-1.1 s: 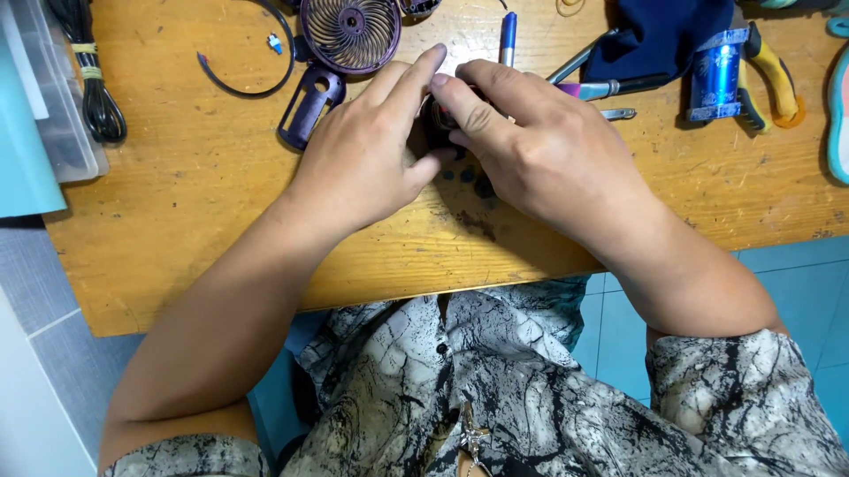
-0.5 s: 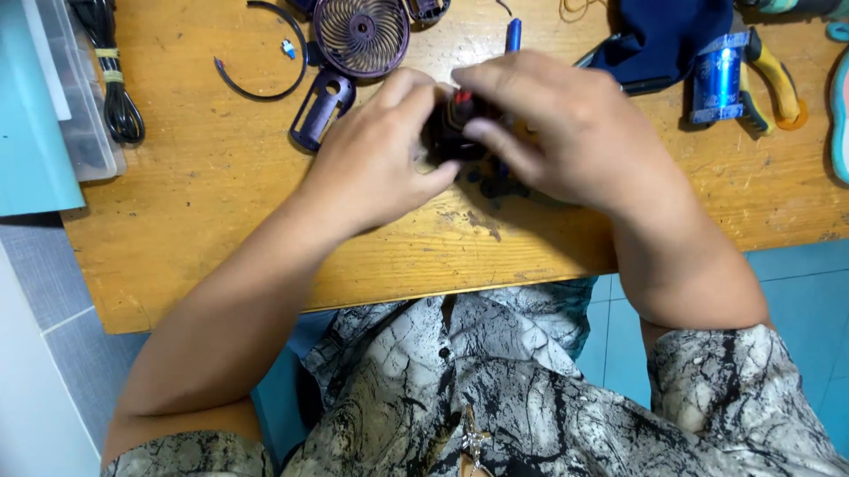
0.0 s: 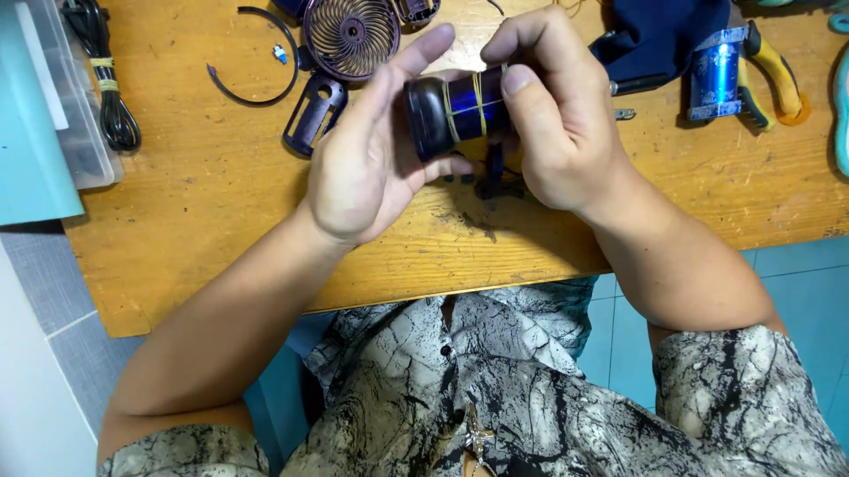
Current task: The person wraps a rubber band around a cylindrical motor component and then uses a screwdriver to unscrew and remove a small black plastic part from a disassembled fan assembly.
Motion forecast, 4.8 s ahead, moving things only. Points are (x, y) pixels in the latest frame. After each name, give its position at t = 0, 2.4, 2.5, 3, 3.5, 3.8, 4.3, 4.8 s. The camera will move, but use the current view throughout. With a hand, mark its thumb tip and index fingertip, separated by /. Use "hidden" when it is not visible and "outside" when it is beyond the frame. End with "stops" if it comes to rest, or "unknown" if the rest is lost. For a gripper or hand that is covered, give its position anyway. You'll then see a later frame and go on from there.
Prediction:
dark cylindrical motor component with rubber bands: (462, 109) outside stops
purple fan body with blades: (417, 12) outside outside (434, 18) (441, 82) (439, 73) (481, 58) (510, 64)
left hand: (387, 71)/(448, 35) (417, 106)/(395, 79) (415, 107)/(389, 92) (432, 89)/(451, 54) (451, 128)/(465, 101) (444, 122)/(453, 71) (465, 146)/(464, 45) (496, 222)/(493, 104)
right hand: (516, 69)/(498, 55) outside outside (445, 110)/(492, 95) (513, 56)/(542, 19) (507, 77)/(533, 7) (494, 79)/(494, 1) (532, 69)/(513, 77)

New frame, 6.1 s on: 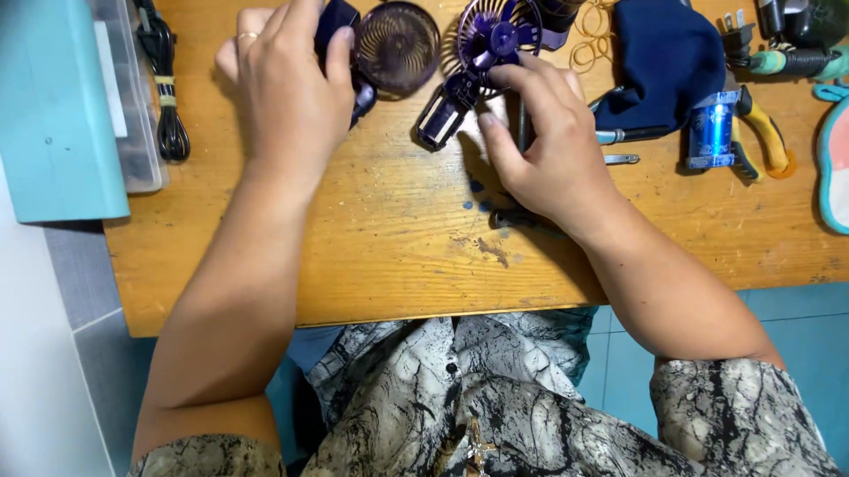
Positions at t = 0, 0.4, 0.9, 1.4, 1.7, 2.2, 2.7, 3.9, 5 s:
purple fan body with blades: (484, 57) (474, 66) stops
small black rectangular plastic part: (337, 27) (442, 68) (479, 138) (463, 191) (473, 187) (472, 196) (465, 152) (467, 145) (462, 157)
gray pen-style screwdriver: (600, 101) (600, 101) (600, 101) (600, 101) (602, 113) (671, 55) (647, 49) hidden (538, 168)
cluster of metal screwdriver bits: hidden hidden hidden hidden hidden (598, 55) (592, 86) (581, 126) (581, 126)
left hand: (347, 36)/outside (418, 93)/(392, 15) (461, 160)/(465, 108) (466, 208)/(483, 175) (468, 201)/(490, 168) (472, 214)/(494, 167) (480, 176)/(482, 129) (478, 168)/(485, 127) (476, 170)/(482, 105)
right hand: (488, 117)/(495, 74) (478, 131)/(484, 78) (495, 129)/(497, 70) (601, 55)/(637, 94) (592, 118)/(559, 100) (609, 95)/(594, 61) (732, 45)/(700, 33) unknown

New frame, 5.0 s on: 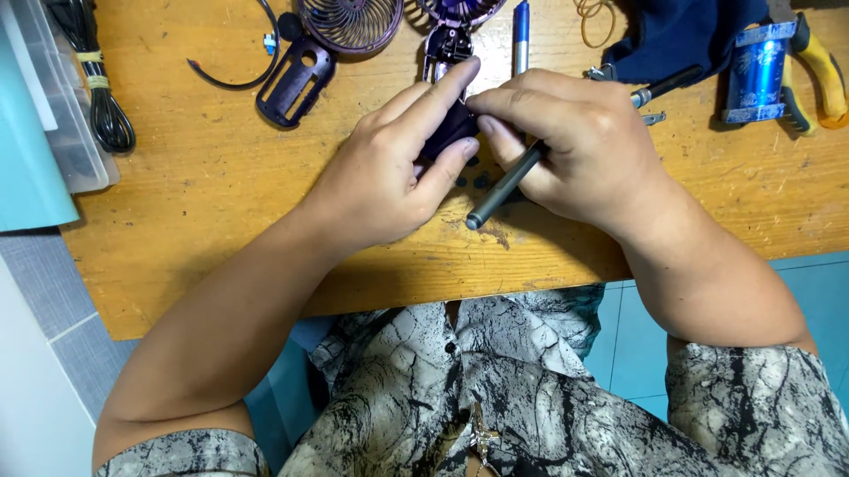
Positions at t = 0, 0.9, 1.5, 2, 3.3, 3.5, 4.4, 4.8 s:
small black rectangular plastic part: (451, 127) (452, 126) (457, 99) (461, 104) (466, 161) (461, 160) stops
gray pen-style screwdriver: (537, 152) (535, 162) (554, 134) (694, 42) (649, 41) hidden hidden hidden
cluster of metal screwdriver bits: (601, 74) (601, 74) (601, 74) (601, 74) (601, 74) (601, 74) (591, 67) (591, 59)
left hand: (467, 144)/(472, 60) (463, 140)/(482, 67) (461, 130)/(466, 47) (461, 131)/(471, 66) (468, 186)/(476, 149) (453, 186)/(468, 147) (459, 193)/(470, 152) (460, 192)/(469, 152)
right hand: (485, 118)/(469, 100) (488, 120)/(477, 103) (494, 104)/(494, 84) (623, 26)/(560, 47) (668, 65)/(651, 46) (636, 64)/(644, 54) (607, 80)/(598, 42) (567, 97)/(599, 27)

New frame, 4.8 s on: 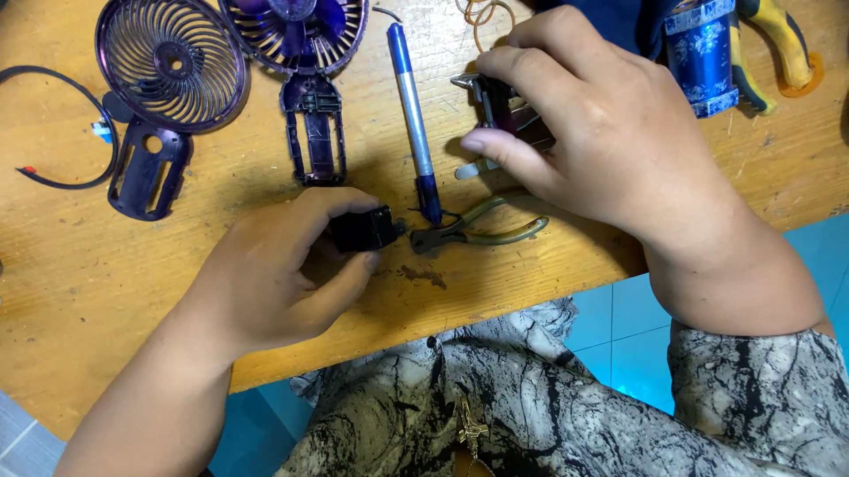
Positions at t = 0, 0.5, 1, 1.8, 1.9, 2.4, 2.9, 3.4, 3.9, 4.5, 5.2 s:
small black rectangular plastic part: (362, 229) (359, 225) (362, 226) (367, 226) (367, 224) (367, 225) (364, 226) (290, 262) (270, 268) (283, 271) (217, 224)
gray pen-style screwdriver: hidden hidden hidden hidden hidden hidden hidden (547, 244) (459, 270) (469, 270) (435, 224)
cluster of metal screwdriver bits: (483, 93) (473, 81) (483, 89) (498, 102) (495, 103) (479, 111) (482, 50) (472, 60) stops
small metal screwdriver bit: hidden hidden hidden hidden hidden hidden hidden hidden (362, 254) (373, 268) (319, 193)
left hand: (367, 261)/(371, 211) (365, 257)/(368, 203) (367, 258)/(371, 197) (375, 259)/(378, 208) (373, 257)/(378, 207) (372, 257)/(377, 204) (372, 258)/(377, 206) (328, 294)/(311, 255) (346, 264)/(352, 239) (358, 265)/(357, 253) (287, 206)/(301, 195)
right hand: (467, 137)/(485, 53) (482, 88)/(481, 58) (493, 81)/(502, 82) (485, 103)/(482, 88) (482, 112)/(477, 104) (493, 104)/(488, 86) (515, 59)/(533, 51) (455, 197)/(451, 171) (383, 261)/(407, 226) (392, 272)/(392, 233) (426, 171)/(388, 159)

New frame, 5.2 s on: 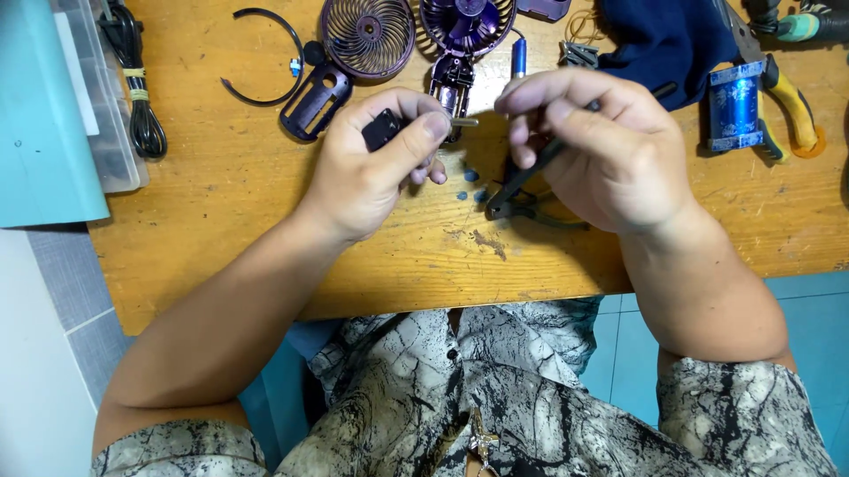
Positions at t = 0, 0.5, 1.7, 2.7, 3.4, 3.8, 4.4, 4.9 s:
small black rectangular plastic part: (382, 130) (380, 176) (387, 188) (402, 190) (437, 120) (440, 122) (441, 126) (436, 132)
gray pen-style screwdriver: (543, 158) (546, 166) (524, 184) (516, 158) (625, 61) (541, 193) (536, 194) (525, 207)
small metal screwdriver bit: (462, 122) (459, 136) (472, 192) (468, 155) (528, 68) (452, 126) (452, 122) (447, 134)
left hand: (440, 124)/(444, 125) (433, 145)/(435, 139) (449, 186)/(450, 177) (450, 163)/(455, 155) (428, 123)/(467, 78) (424, 115)/(471, 80) (423, 119)/(469, 80) (410, 94)/(472, 89)
right hand: (549, 112)/(520, 103) (534, 150)/(492, 97) (512, 177)/(480, 180) (506, 155)/(470, 123) (574, 105)/(553, 55) (482, 184)/(475, 142) (481, 170)/(474, 142) (474, 176)/(464, 152)

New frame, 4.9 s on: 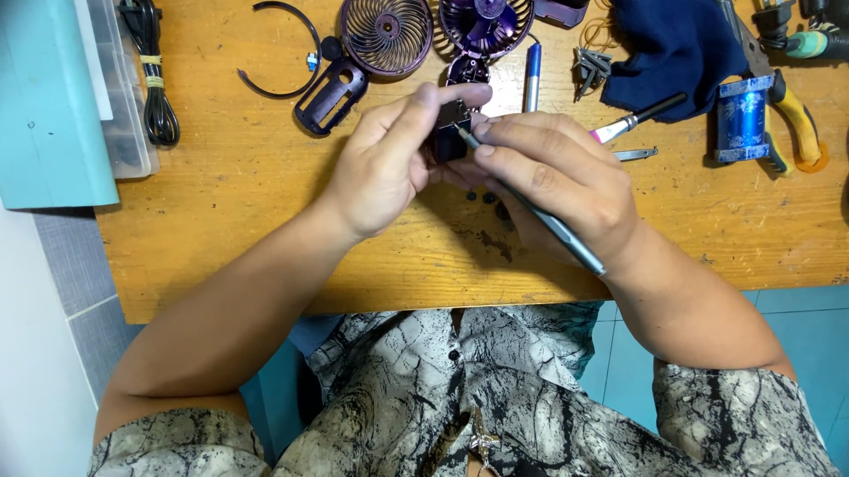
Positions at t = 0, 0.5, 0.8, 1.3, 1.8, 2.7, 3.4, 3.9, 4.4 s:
small black rectangular plastic part: (450, 131) (458, 152) (459, 154) (463, 156) (463, 157) (464, 158) (465, 159) (456, 134) (465, 137)
gray pen-style screwdriver: (537, 208) (540, 229) (530, 235) (543, 222) (546, 221) (554, 230) (553, 226) (602, 207) (607, 207)
small metal screwdriver bit: (463, 133) (471, 149) (469, 152) (471, 148) (473, 150) (476, 155) (482, 149) (504, 141) (509, 138)
left hand: (427, 92)/(487, 91) (463, 121)/(485, 109) (466, 122)/(489, 112) (469, 127)/(490, 115) (469, 126)/(491, 117) (469, 129)/(493, 122) (469, 122)/(488, 119) (442, 92)/(482, 102) (465, 126)/(470, 103)
right hand: (488, 176)/(479, 151) (475, 179)/(471, 169) (476, 181)/(469, 169) (477, 169)/(471, 167) (485, 172)/(475, 168) (487, 175)/(478, 174) (493, 170)/(488, 167) (517, 164)/(509, 158) (521, 165)/(516, 155)

